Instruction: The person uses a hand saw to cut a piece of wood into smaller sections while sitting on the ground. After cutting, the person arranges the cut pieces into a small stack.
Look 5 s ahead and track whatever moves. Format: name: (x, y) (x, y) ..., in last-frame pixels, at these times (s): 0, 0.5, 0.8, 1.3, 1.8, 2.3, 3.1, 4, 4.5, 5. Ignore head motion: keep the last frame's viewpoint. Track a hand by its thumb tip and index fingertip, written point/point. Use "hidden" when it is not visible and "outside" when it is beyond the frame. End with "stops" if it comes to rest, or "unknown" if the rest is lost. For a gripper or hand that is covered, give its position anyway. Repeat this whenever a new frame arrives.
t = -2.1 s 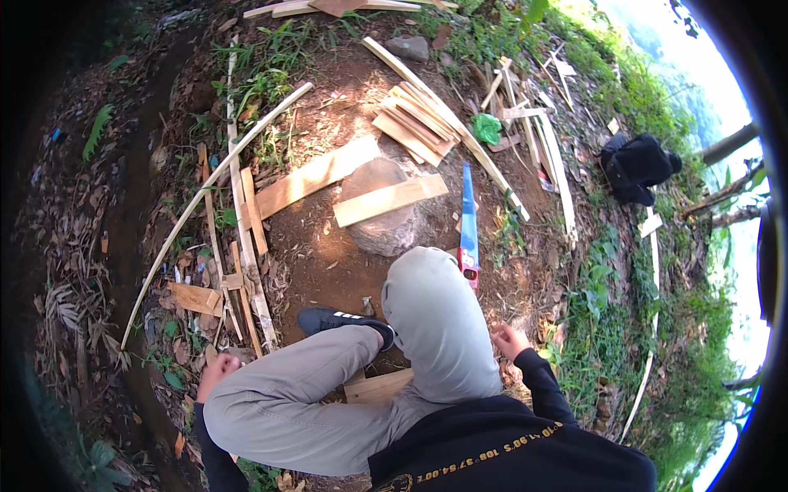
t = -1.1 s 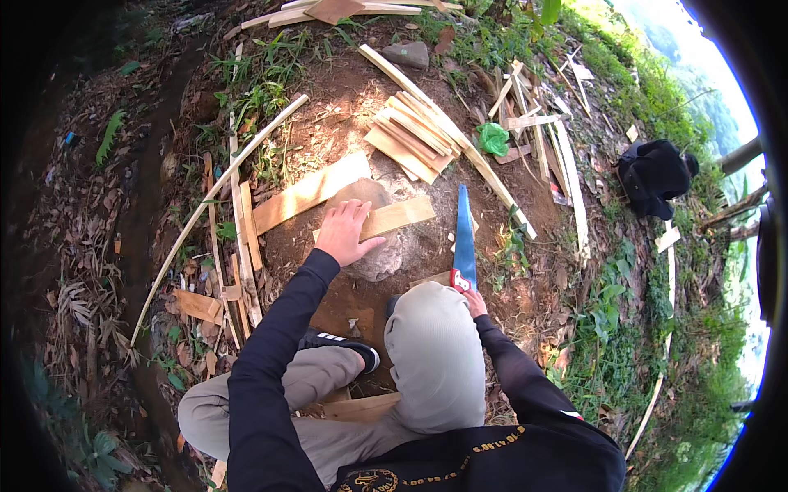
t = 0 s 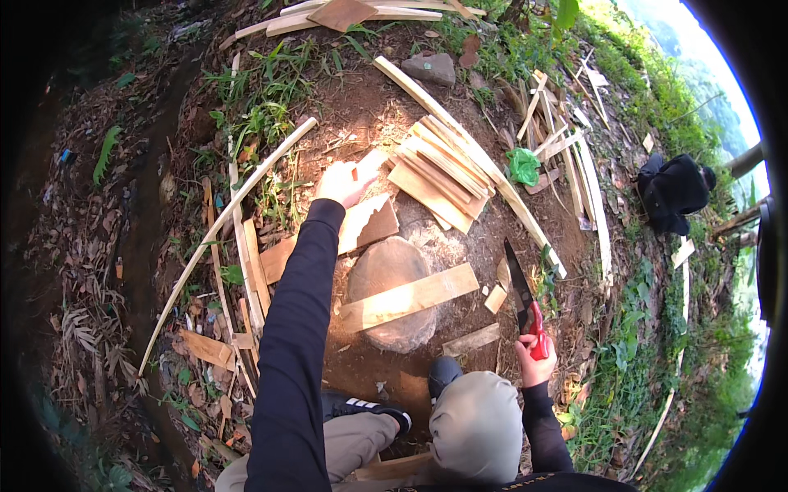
hand saw with red handle: (526, 301) (638, 241) (695, 104) (565, 222) (572, 263) (547, 278) (461, 300) (457, 307) (452, 287) (455, 299)
thin wooden plank: (409, 298) (409, 298) (409, 298) (410, 298) (341, 256) (380, 260) (411, 277) stops
short wooden slat: (361, 172) (456, 155) (453, 165) hidden hidden hidden hidden hidden hidden hidden
left hand: (377, 177)/(354, 179) (464, 172)/(465, 159) (460, 161)/(456, 155) (418, 300)/(405, 271) (367, 248)/(356, 249) (393, 266)/(372, 238) (429, 275)/(418, 246) stops
right hand: (520, 342)/(533, 345) (628, 295)/(628, 304) (721, 137)/(717, 162) (560, 282)/(581, 295) (559, 318)/(571, 330) (541, 344)/(556, 365) (483, 364)/(474, 374) (470, 368)/(464, 376) (468, 356)/(463, 364) (449, 365)/(464, 376)

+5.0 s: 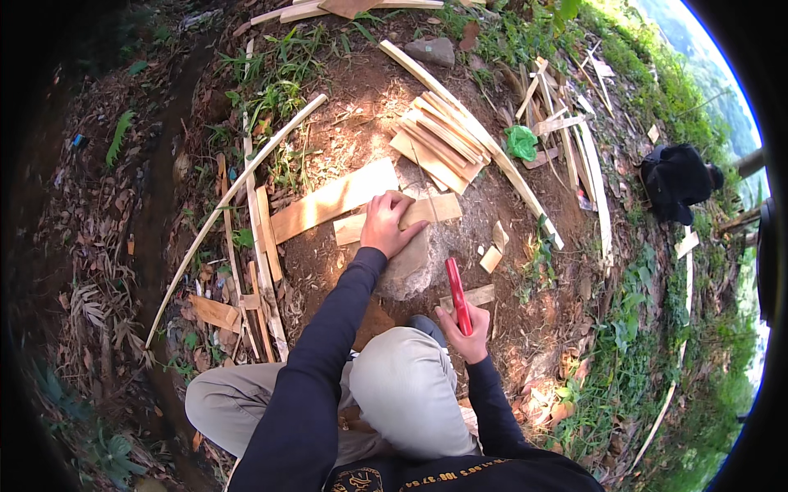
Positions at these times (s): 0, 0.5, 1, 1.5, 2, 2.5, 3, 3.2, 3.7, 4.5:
hand saw with red handle: (443, 241) (441, 230) (443, 226) (447, 251) (439, 219) (445, 249) (437, 228) (440, 220) (445, 250) (440, 213)
right hand: (438, 304)/(453, 316) (443, 297)/(453, 310) (444, 289)/(455, 300) (451, 312)/(458, 320) (446, 288)/(455, 299) (446, 307)/(455, 316) (445, 294)/(454, 302) (444, 287)/(453, 296) (447, 308)/(453, 315) (444, 279)/(453, 290)

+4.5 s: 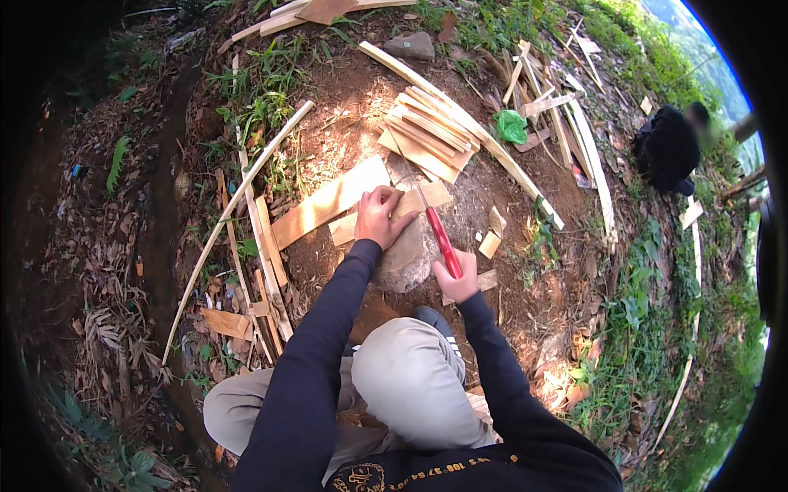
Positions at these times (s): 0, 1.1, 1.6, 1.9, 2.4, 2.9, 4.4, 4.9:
hand saw with red handle: (427, 207) (439, 244) (422, 199) (433, 217) (447, 243) (448, 245) (445, 231) (443, 233)
thin wooden plank: (395, 212) (389, 213) (392, 207) (380, 201) (391, 212) (393, 214) (399, 221) (399, 221)
left hand: (413, 214)/(400, 195) (410, 215)/(396, 196) (415, 216)/(402, 196) (402, 203)/(384, 186) (404, 203)/(394, 187) (397, 200)/(389, 196) (414, 227)/(404, 208) (415, 227)/(404, 206)
right hand: (438, 271)/(448, 281) (449, 300)/(457, 306) (438, 270)/(448, 279) (450, 286)/(461, 295) (459, 312)/(471, 320) (459, 314)/(472, 324) (449, 294)/(461, 306) (446, 292)/(458, 303)

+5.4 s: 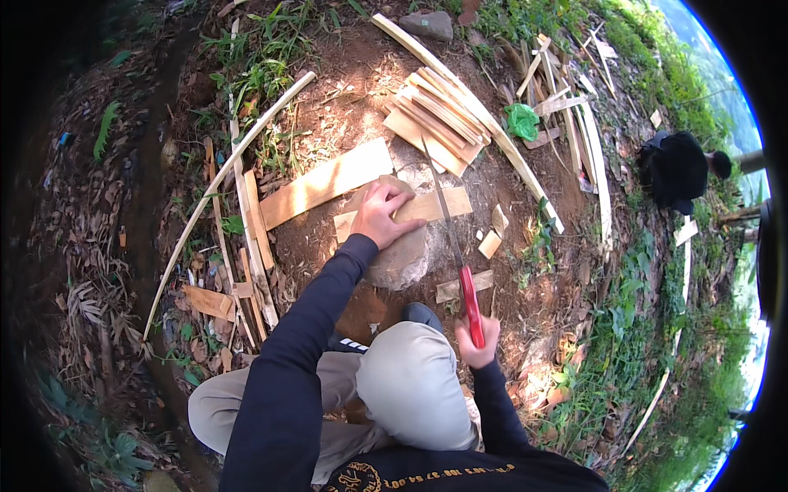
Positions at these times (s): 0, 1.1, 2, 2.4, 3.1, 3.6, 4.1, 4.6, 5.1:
hand saw with red handle: (458, 252) (452, 226) (460, 246) (448, 219) (451, 235) (472, 277) (449, 218) (471, 257) (470, 249)
right hand: (458, 317)/(465, 326) (455, 297)/(460, 306) (460, 313)/(470, 325) (456, 289)/(463, 300) (463, 311)/(475, 322) (480, 330)/(484, 334) (462, 293)/(474, 304) (484, 324)/(492, 332) (481, 313)/(492, 322)

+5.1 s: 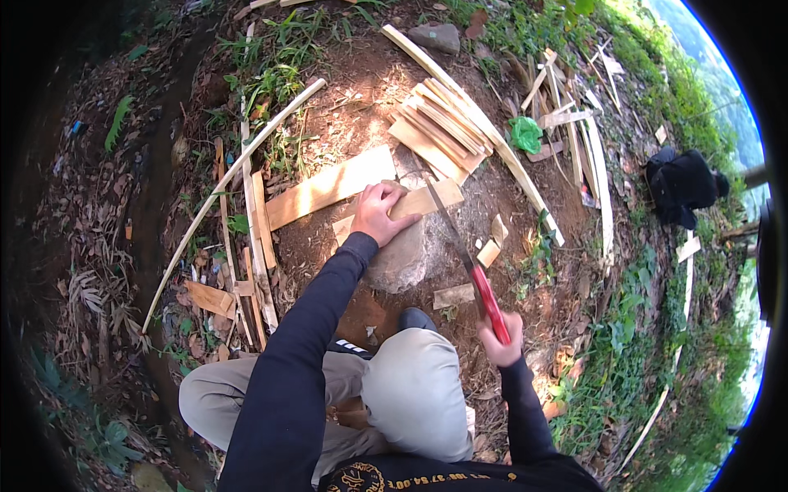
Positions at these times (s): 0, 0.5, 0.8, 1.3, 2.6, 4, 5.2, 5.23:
hand saw with red handle: (468, 255) (442, 209) (454, 219) (445, 214) (444, 175) (486, 226) (446, 241) (446, 239)
thin wooden plank: (399, 210) (402, 212) (409, 224) (400, 209) (397, 219) (387, 206) (393, 211) (393, 211)
left hand: (417, 218)/(405, 193) (419, 222)/(407, 196) (427, 234)/(415, 207) (417, 220)/(408, 194) (421, 229)/(410, 202) (401, 216)/(394, 189) (415, 217)/(405, 191) (415, 217)/(405, 190)
right hand: (477, 318)/(487, 328) (454, 273)/(466, 284) (452, 282)/(461, 292) (447, 275)/(458, 289) (461, 210)/(465, 230) (475, 297)/(488, 310) (460, 300)/(461, 300) (460, 299)/(462, 295)

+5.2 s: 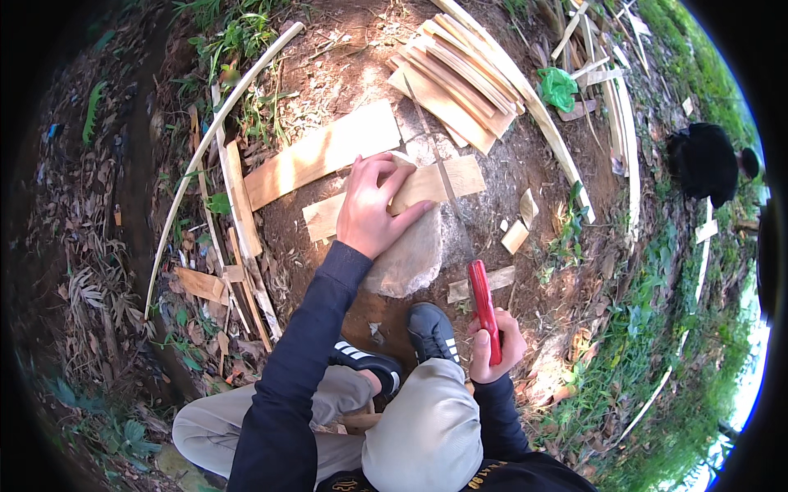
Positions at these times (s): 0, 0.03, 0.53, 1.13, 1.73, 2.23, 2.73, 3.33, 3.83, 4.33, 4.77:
hand saw with red handle: (468, 244) (469, 242) (468, 248) (470, 241) (466, 245) (476, 258) (470, 242) (484, 245) (472, 237) (471, 222) (476, 248)
left hand: (426, 204)/(412, 168) (426, 204)/(411, 168) (428, 194)/(410, 163) (427, 187)/(416, 171) (418, 178)/(404, 176) (422, 180)/(405, 177) (424, 179)/(407, 176) (429, 178)/(412, 174) (423, 173)/(406, 170) (429, 178)/(413, 177) (427, 185)/(412, 184)
right hand: (485, 329)/(484, 322) (484, 327)/(486, 318) (486, 328)/(475, 341) (486, 318)/(470, 327) (475, 309)/(470, 323) (487, 327)/(483, 342) (471, 310)/(474, 322) (486, 315)/(485, 321) (478, 310)/(470, 314) (463, 293)/(475, 312) (468, 322)/(474, 335)

